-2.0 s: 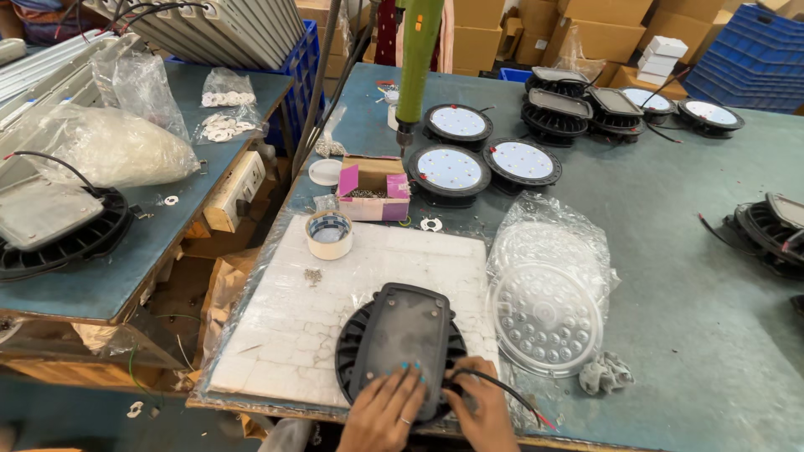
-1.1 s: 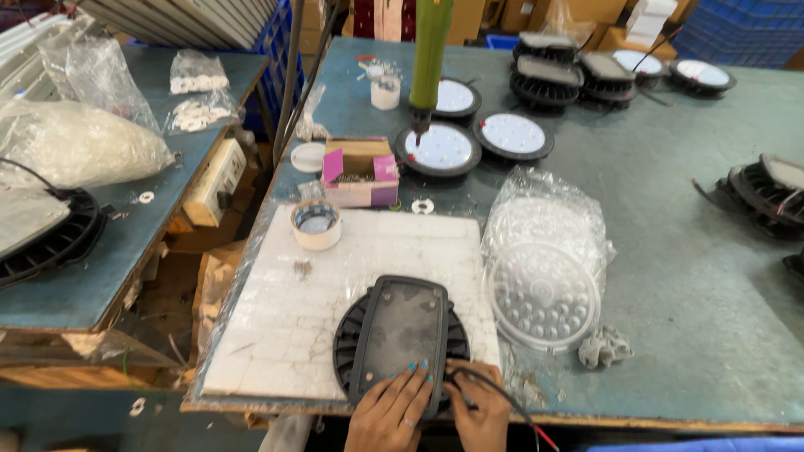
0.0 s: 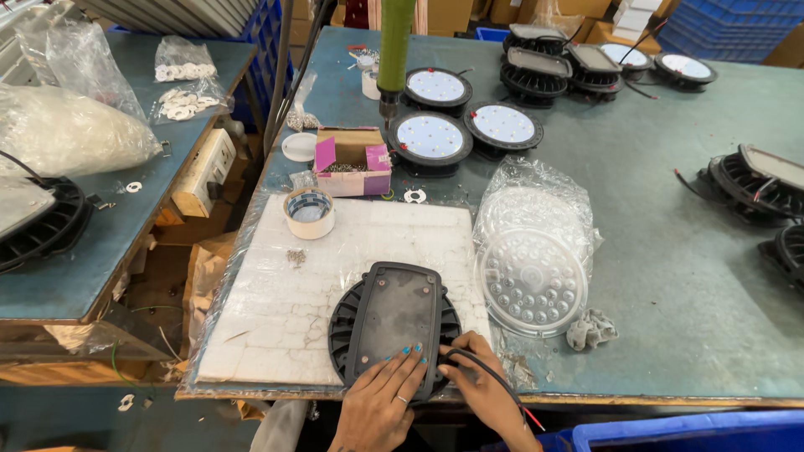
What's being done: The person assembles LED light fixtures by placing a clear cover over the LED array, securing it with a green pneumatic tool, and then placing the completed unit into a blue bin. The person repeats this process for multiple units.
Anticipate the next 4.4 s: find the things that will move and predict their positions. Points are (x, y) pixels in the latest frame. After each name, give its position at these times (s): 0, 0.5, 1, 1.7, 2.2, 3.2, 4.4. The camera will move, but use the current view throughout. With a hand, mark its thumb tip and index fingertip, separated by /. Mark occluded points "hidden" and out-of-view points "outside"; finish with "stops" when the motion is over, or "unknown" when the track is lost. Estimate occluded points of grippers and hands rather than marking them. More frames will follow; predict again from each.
left hand: (403, 409)/(420, 364) (412, 386)/(416, 369) (412, 388)/(414, 369) (416, 385)/(420, 365) (418, 384)/(420, 368) (405, 400)/(421, 367) (403, 402)/(416, 365)

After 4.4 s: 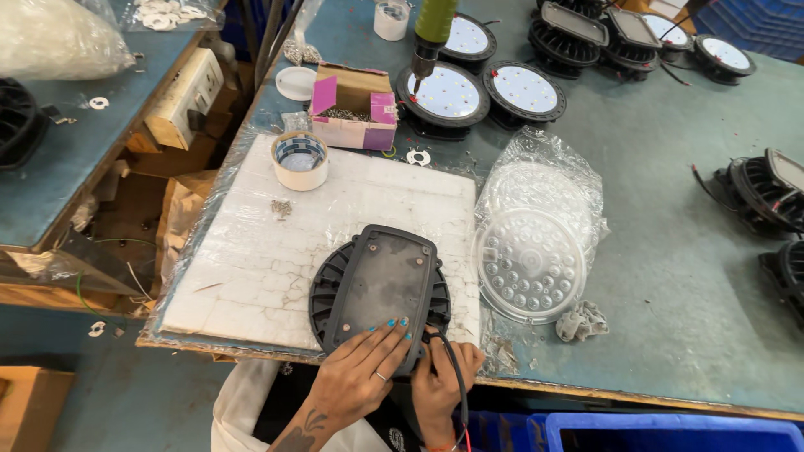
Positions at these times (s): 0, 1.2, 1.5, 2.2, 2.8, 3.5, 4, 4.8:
round black LED light fixture with cable: (381, 298) (380, 295) (381, 295) (377, 268) (378, 292) (382, 290) stops
left hand: (387, 372)/(404, 337) (387, 365)/(404, 331) (389, 366)/(404, 335) (351, 274)/(358, 233) (313, 234)/(314, 223) (352, 264)/(344, 233) stops
right hand: (427, 345)/(431, 335) (425, 345)/(425, 326) (426, 343)/(432, 335) (421, 308)/(477, 244) (409, 267)/(432, 234) (378, 242)/(376, 217) (378, 242)/(373, 225) (379, 232)/(376, 225)

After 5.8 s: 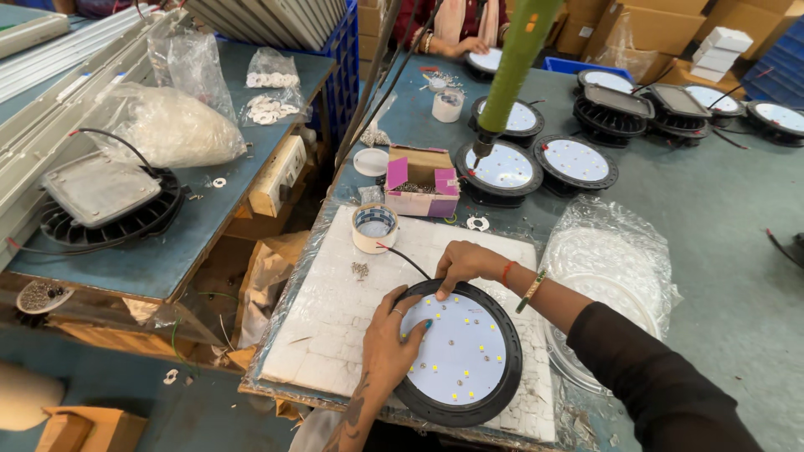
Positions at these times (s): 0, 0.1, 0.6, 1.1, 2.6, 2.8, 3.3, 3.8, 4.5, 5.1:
clear round lens cover: (601, 329) (601, 329) (601, 329) (601, 329) hidden (618, 289) (448, 349) (457, 402) (460, 338) (448, 342)
left hand: (424, 323)/(417, 297) (416, 321)/(408, 296) (388, 337)/(392, 315) (386, 337)/(387, 311) (376, 347)/(390, 332) (378, 357)/(384, 342) (362, 368)/(361, 336) (381, 374)/(386, 345) (404, 347)/(391, 316) (398, 357)/(382, 327)
right hand: (445, 298)/(445, 285) (443, 299)/(443, 291) (472, 291)/(465, 292) (491, 307)/(493, 274) unknown

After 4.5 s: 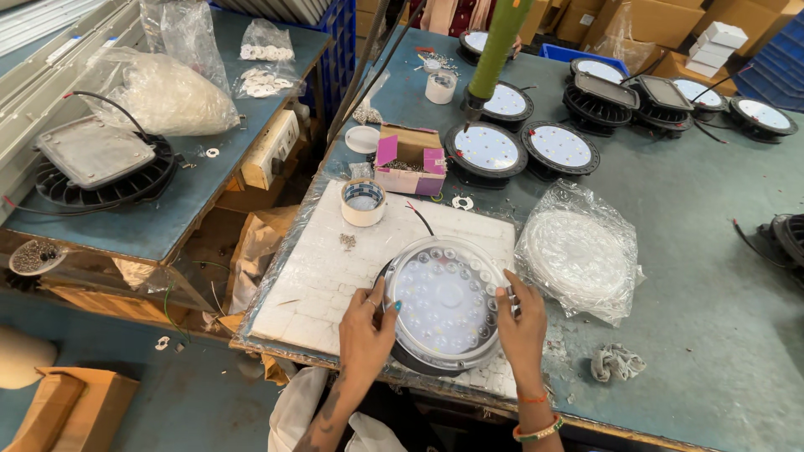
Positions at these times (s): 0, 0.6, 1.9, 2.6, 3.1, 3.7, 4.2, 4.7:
round black LED light fixture with cable: (436, 316) (435, 308) (433, 309) (429, 307) (431, 304) (433, 302) stops
clear round lens cover: (446, 303) (435, 306) (433, 308) (429, 307) (431, 303) stops
green powered screwdriver: (498, 50) (498, 50) (502, 167) (417, 217) hidden hidden hidden hidden
left hand: (394, 308)/(383, 281) (388, 317)/(374, 291) (388, 318)/(384, 296) (388, 329)/(372, 296) (387, 323)/(372, 295) (382, 324)/(366, 295) (391, 319)/(379, 289) (422, 378)/(428, 354)
right hand: (500, 292)/(507, 274) (486, 290)/(486, 272) (481, 282)/(478, 267) (474, 300)/(476, 282) (473, 305)/(474, 284) (472, 305)/(476, 285) (469, 343)/(470, 320) (454, 374)/(462, 350)

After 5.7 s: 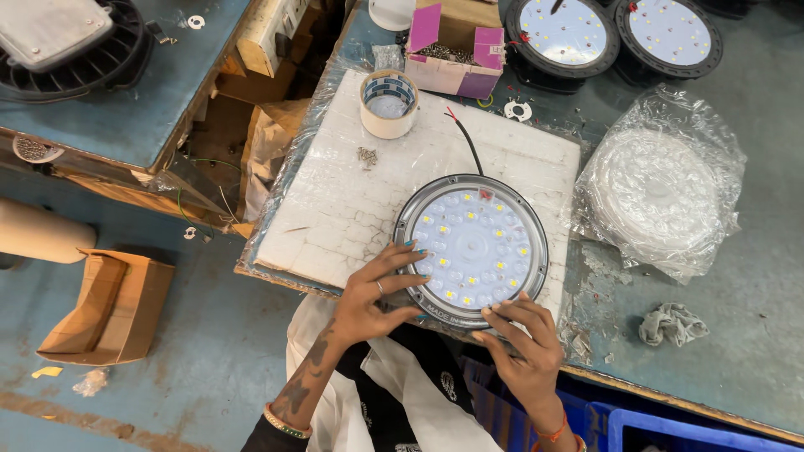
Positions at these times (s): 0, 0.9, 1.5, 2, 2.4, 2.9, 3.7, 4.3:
round black LED light fixture with cable: (471, 251) (472, 246) (472, 247) (475, 255) (481, 265) (473, 261) (475, 246) (480, 237)
clear round lens cover: (472, 250) (473, 244) (473, 245) (475, 253) (482, 265) (475, 260) (477, 244) (482, 236)
left hand: (415, 310)/(423, 275) (411, 241)/(390, 203) (410, 244)/(395, 200) (412, 249)/(399, 204) (414, 243)/(400, 198) (410, 243)/(398, 201) (411, 241)/(406, 202) (509, 245)/(514, 195)
right hand: (476, 333)/(487, 311) (466, 331)/(470, 311) (465, 338)/(477, 316) (473, 344)/(482, 328) (505, 364)/(497, 353) (487, 344)/(491, 346) (514, 312)/(523, 297) (558, 251)/(547, 228)

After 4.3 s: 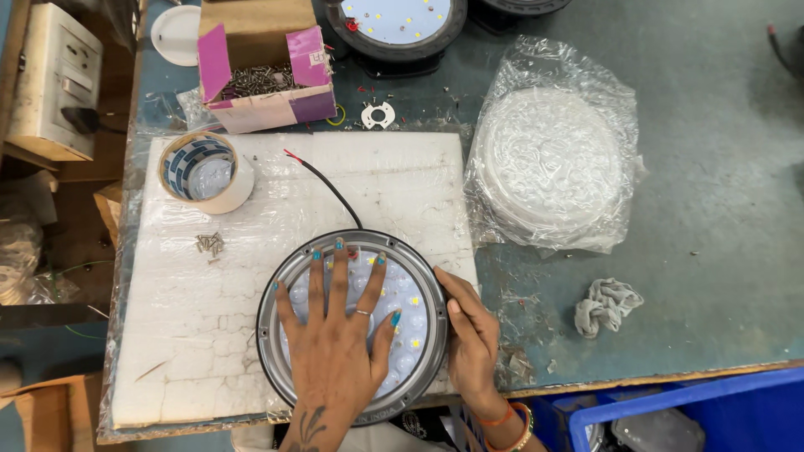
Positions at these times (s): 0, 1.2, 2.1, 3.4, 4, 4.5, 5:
round black LED light fixture with cable: (353, 326) (356, 324) (337, 330) stops
clear round lens cover: (356, 324) (356, 320) (338, 325) stops
small metal screw: hidden hidden hidden (308, 394) (311, 391) outside hidden
left hand: (392, 320)/(378, 261) (267, 337)/(253, 298) (166, 278)/(159, 275) (304, 404)/(258, 368) (307, 401)/(266, 368) (308, 406)/(271, 376) outside/(355, 443)
right hand: (453, 300)/(438, 271) (427, 283)/(428, 252) unknown

